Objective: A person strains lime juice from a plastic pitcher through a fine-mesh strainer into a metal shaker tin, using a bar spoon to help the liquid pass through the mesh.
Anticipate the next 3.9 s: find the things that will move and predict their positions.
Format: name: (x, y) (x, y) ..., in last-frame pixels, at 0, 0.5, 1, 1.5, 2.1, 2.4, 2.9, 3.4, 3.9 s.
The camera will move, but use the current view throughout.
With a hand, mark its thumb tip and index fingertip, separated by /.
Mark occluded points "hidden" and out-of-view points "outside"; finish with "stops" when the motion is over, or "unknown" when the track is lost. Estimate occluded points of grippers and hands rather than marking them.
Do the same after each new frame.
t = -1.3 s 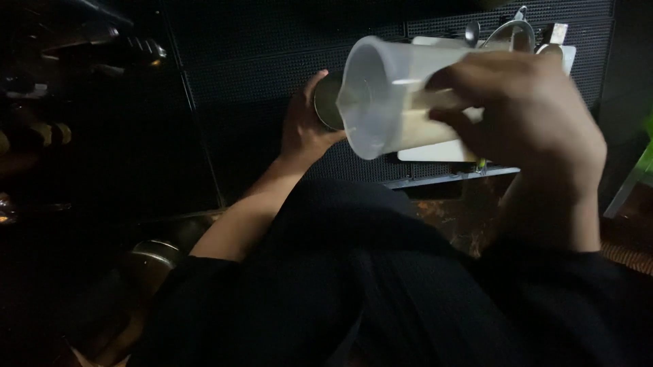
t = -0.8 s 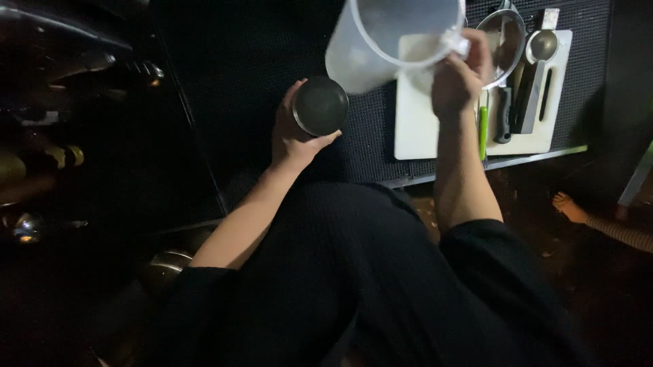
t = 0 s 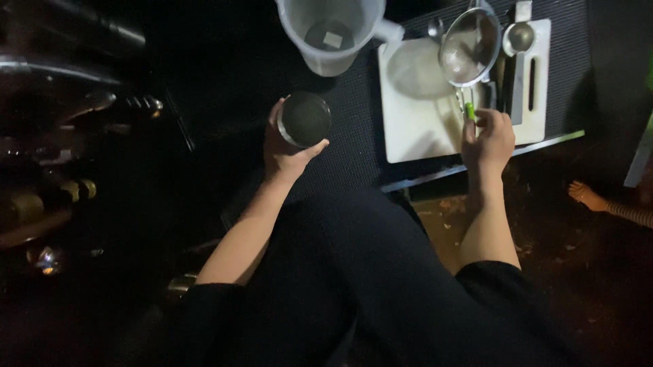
fine-mesh strainer with green handle: (470, 61) (473, 59) (473, 55) (473, 55) (473, 55) (473, 55) (481, 36) outside (345, 8)
twisted metal bar spoon: (455, 94) (455, 94) (451, 92) (440, 101) (437, 107) (429, 116) (409, 121) stops
right hand: (469, 121)/(476, 114) (466, 121)/(480, 108) (466, 120)/(466, 120) (450, 118)/(458, 120) (453, 123)/(461, 125) (451, 126)/(456, 118) (483, 91)/(493, 80) (427, 12)/outside (408, 97)/(402, 81)

